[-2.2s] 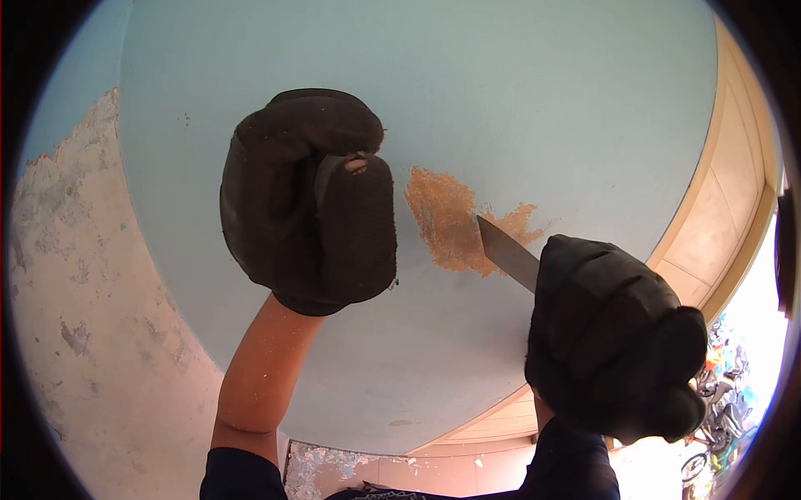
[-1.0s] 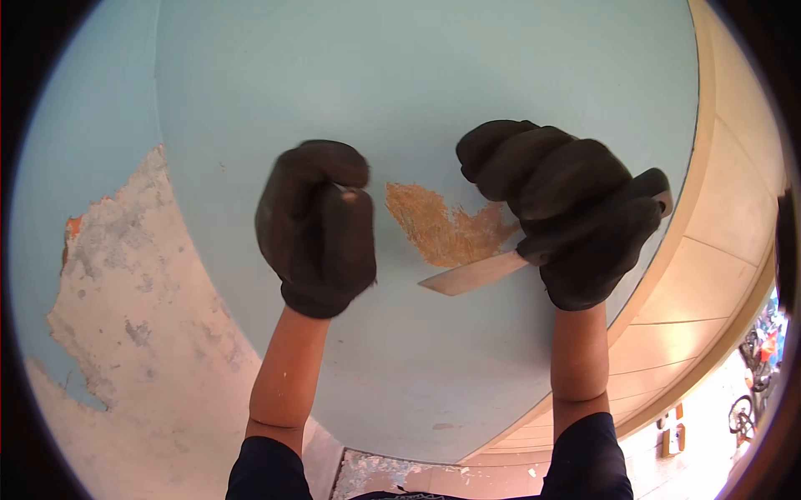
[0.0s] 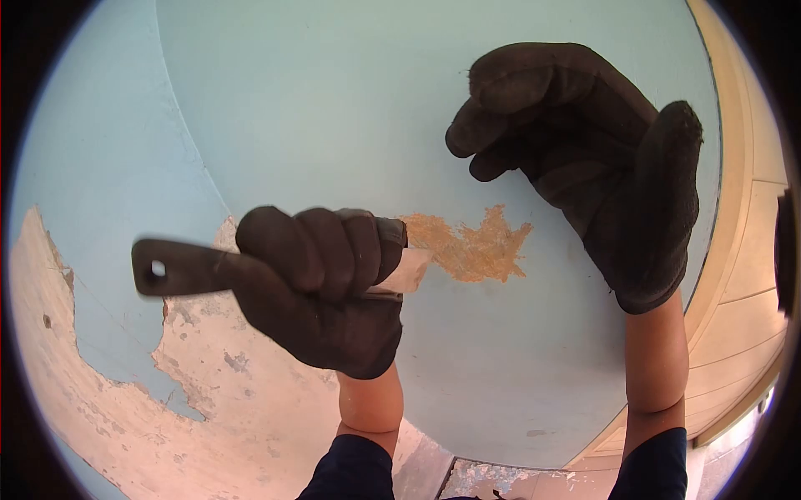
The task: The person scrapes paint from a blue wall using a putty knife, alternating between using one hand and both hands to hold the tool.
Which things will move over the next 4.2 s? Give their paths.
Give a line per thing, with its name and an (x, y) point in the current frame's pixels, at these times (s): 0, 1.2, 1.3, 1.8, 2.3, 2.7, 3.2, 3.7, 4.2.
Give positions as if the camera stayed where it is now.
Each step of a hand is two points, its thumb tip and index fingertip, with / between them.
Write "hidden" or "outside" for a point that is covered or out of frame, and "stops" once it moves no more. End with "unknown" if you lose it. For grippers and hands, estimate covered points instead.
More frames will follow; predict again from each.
putty knife with black handle: (294, 270) (331, 285) (309, 293) (324, 270) (311, 283) (312, 284) (311, 282) (303, 298) (299, 290)
left hand: (213, 245)/(292, 262) (215, 309)/(336, 300) (207, 313)/(329, 296) (239, 286)/(332, 286) (220, 306)/(320, 305) (233, 297)/(319, 304) (228, 300)/(322, 306) (224, 309)/(311, 316) (247, 277)/(323, 292)
right hand: (741, 117)/(505, 75) (715, 135)/(501, 109) (709, 136)/(502, 110) (687, 142)/(506, 118) (655, 141)/(494, 121) (620, 144)/(483, 123) (519, 155)/(436, 125) (489, 168)/(437, 137) (491, 142)/(447, 140)

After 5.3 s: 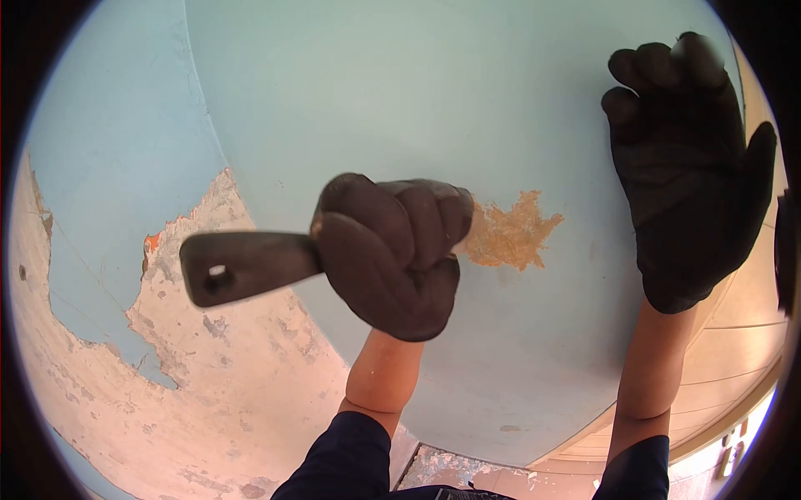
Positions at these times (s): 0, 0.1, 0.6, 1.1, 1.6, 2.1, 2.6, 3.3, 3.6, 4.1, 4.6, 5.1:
putty knife with black handle: (338, 250) (319, 264) (308, 266) (300, 279) (282, 300) (297, 321) (289, 328) (493, 419) (483, 469) (523, 482) (627, 455) (504, 384)
left hand: (311, 224)/(372, 262) (308, 223)/(374, 260) (368, 226)/(369, 264) (256, 256)/(329, 286) (245, 290)/(327, 303) (229, 322)/(338, 332) (214, 335)/(314, 337) (502, 434)/(517, 426) (491, 478)/(505, 451) (529, 490)/(538, 473) (464, 409)/(464, 409) (418, 371)/(420, 382)

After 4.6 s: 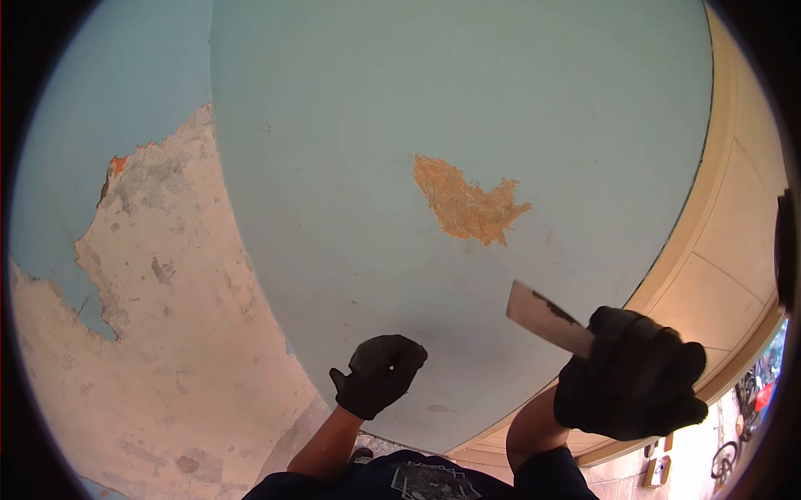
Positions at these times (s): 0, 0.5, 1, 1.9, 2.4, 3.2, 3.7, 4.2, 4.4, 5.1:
putty knife with black handle: (588, 344) (508, 262) (491, 257) (481, 246) (484, 253) (379, 353) (330, 310) (341, 127) (334, 148) (348, 140)
left hand: (420, 351)/(419, 352) (370, 319)/(370, 331) (368, 325)/(369, 333) (369, 325)/(368, 334) (369, 324)/(368, 333) (377, 364)/(394, 348) (329, 318)/(361, 328) (224, 94)/(304, 142) (228, 122)/(316, 160) (234, 108)/(313, 158)
right hand: (672, 328)/(659, 360) (598, 307)/(557, 320) (588, 360)/(527, 336) (507, 304)/(506, 319) (559, 343)/(517, 301) (383, 366)/(376, 356) (528, 380)/(490, 359) (567, 360)/(543, 373) stops

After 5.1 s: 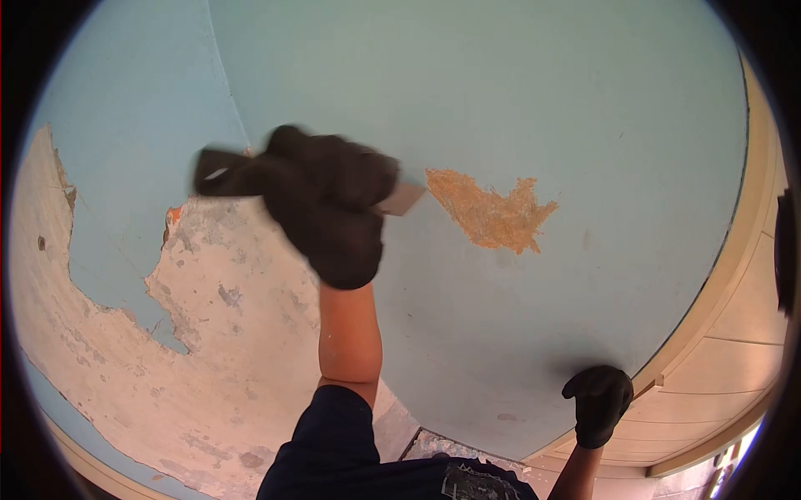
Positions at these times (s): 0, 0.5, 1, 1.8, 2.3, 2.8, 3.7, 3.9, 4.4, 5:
putty knife with black handle: (310, 185) (309, 188) (305, 186) (287, 177) (311, 158) (333, 159) (310, 145) (300, 150) (311, 149) (308, 157)
left hand: (203, 192)/(287, 207) (202, 189)/(295, 199) (220, 162)/(294, 192) (217, 144)/(287, 179) (231, 124)/(300, 170) (243, 127)/(308, 171) (218, 106)/(287, 158) (243, 100)/(292, 160) (252, 96)/(305, 154) (256, 101)/(312, 156)

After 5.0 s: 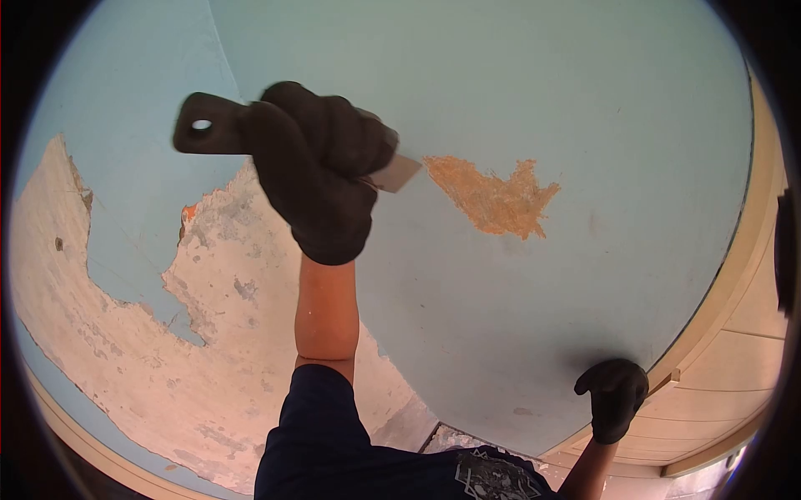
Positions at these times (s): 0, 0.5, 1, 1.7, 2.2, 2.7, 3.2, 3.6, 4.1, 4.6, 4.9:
putty knife with black handle: (300, 147) (299, 152) (290, 149) (343, 163) (510, 415) (548, 261) (384, 218) (402, 205) (402, 203) (405, 201) (415, 211)
left hand: (248, 99)/(306, 146) (236, 105)/(295, 151) (245, 96)/(293, 148) (322, 130)/(350, 173) (517, 425)/(525, 406) (444, 354)/(442, 342) (435, 342)/(434, 343) (435, 333)/(437, 345) stops
right hand: (629, 372)/(608, 387) (633, 376)/(605, 389) (631, 375)/(605, 387) (632, 374)/(606, 389) (518, 407)/(515, 380) (747, 283)/(638, 320) (358, 242)/(388, 254) (355, 260)/(388, 259) (365, 223)/(390, 248) (364, 247)/(397, 246) (373, 243)/(405, 251)

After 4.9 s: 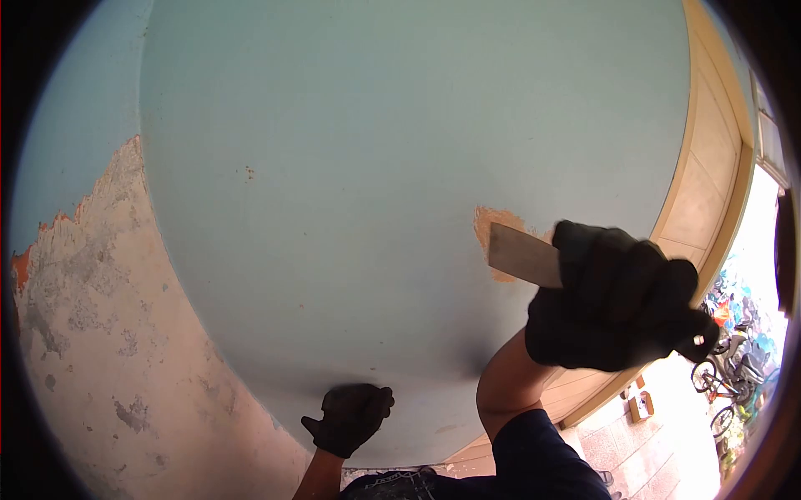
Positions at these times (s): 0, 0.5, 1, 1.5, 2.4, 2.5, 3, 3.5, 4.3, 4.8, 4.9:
putty knife with black handle: (582, 278) (593, 281) (584, 290) (592, 291) (582, 287) (595, 301) (576, 277) (575, 274) (577, 285) (582, 295) (588, 303)
right hand: (701, 301)/(634, 311) (711, 301)/(642, 306) (693, 316)/(629, 329) (704, 314)/(636, 328) (691, 301)/(623, 312) (698, 318)/(630, 325) (696, 315)/(629, 317) (695, 310)/(618, 314) (672, 292)/(603, 306) (679, 305)/(606, 315) (692, 323)/(617, 330)

